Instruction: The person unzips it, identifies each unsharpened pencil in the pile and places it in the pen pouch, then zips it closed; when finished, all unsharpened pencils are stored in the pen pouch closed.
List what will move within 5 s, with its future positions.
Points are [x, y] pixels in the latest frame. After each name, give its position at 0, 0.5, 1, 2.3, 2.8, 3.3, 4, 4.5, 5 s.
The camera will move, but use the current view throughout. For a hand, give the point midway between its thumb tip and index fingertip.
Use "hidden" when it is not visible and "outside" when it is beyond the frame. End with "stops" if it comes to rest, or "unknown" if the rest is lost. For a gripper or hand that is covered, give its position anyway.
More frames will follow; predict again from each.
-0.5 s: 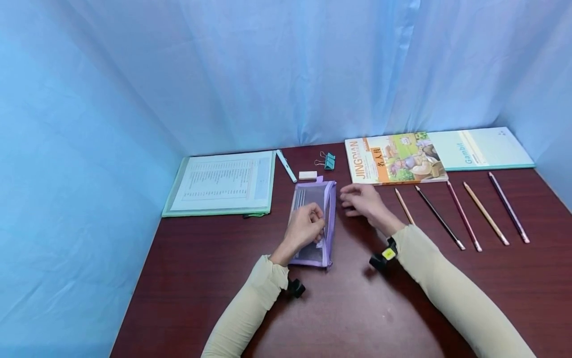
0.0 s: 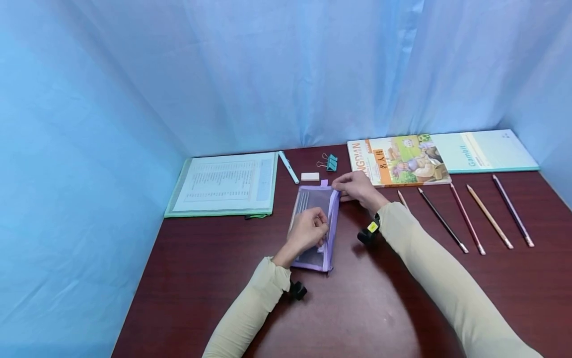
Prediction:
purple mesh pen pouch: [315, 228] [317, 224] [316, 225] [328, 216] [331, 216] stops
left hand: [330, 225] [322, 244] [306, 253] [297, 226] [297, 225] [297, 226] [300, 228] stops
right hand: [337, 184] [343, 186] [353, 196] unknown

